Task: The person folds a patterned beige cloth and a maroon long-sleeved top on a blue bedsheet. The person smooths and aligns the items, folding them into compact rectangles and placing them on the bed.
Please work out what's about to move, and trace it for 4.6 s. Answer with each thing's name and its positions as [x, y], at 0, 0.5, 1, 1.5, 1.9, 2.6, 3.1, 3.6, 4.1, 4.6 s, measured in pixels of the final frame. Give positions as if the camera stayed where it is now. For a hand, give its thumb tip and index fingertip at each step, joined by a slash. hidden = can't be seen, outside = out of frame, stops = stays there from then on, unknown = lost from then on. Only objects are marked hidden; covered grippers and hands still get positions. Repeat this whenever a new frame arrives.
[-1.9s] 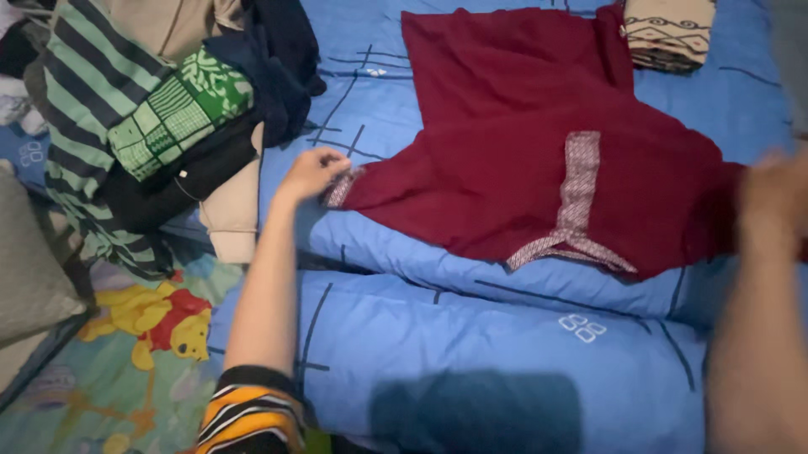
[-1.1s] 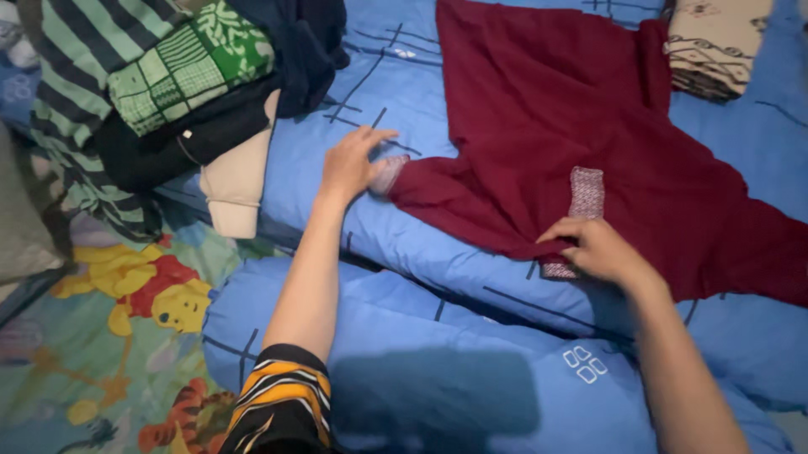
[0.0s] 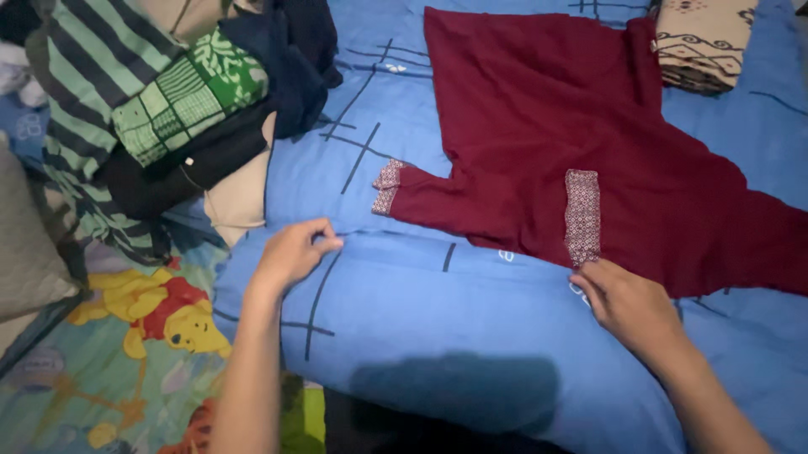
maroon long-sleeved top: [562, 158] [562, 158] [562, 158] [546, 159] [539, 152] [547, 135] [553, 111] [555, 111] [551, 120] [543, 135]
blue bolster pillow: [473, 330] [492, 334] [502, 374] stops
left hand: [339, 243]/[327, 239] [470, 135]/[455, 129] [404, 173]/[403, 156] [357, 138]/[365, 141] [339, 127]/[340, 131] [372, 143]/[360, 124] [357, 121]/[349, 108] [459, 175]/[469, 159] [466, 193]/[460, 184] [471, 240]/[466, 226]
right hand: [574, 281]/[585, 278] [413, 301]/[407, 262] [413, 286]/[391, 272] [745, 135]/[748, 134] outside [752, 213]/[770, 223] [775, 191]/[786, 184] [668, 192]/[671, 168] [712, 197]/[716, 193] [691, 244]/[689, 235]

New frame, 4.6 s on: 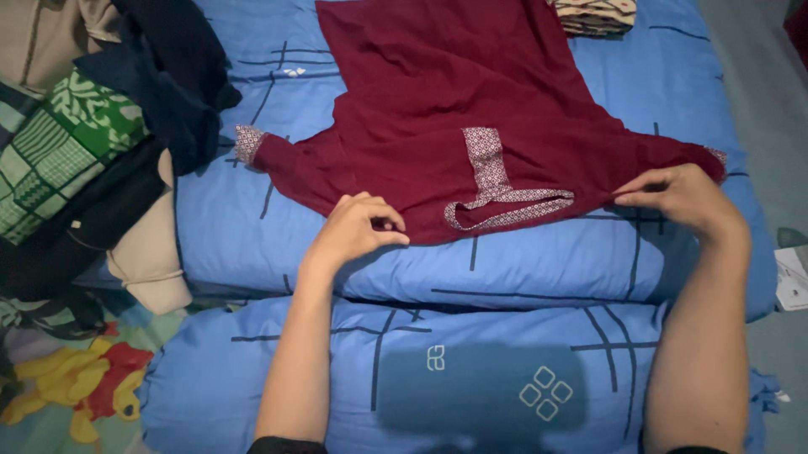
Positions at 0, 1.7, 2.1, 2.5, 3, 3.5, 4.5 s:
maroon long-sleeved top: [465, 120] outside [433, 19] [449, 136] [454, 309] [455, 291] [457, 295]
left hand: [406, 245]/[398, 232] outside [240, 94]/[265, 75] [225, 232]/[246, 211] [282, 198]/[280, 182] [300, 182]/[279, 161] [222, 143]/[219, 136]

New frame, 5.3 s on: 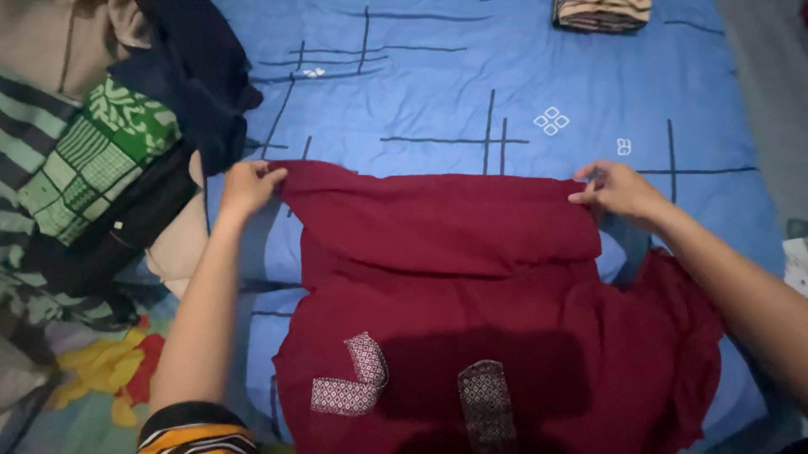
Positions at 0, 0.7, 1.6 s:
maroon long-sleeved top: [461, 309] [473, 309] [475, 164]
left hand: [283, 173]/[270, 177] [343, 208]/[331, 241] [336, 85]/[328, 75]
right hand: [570, 197]/[576, 182] [634, 198]/[649, 198] [688, 105]/[692, 107]

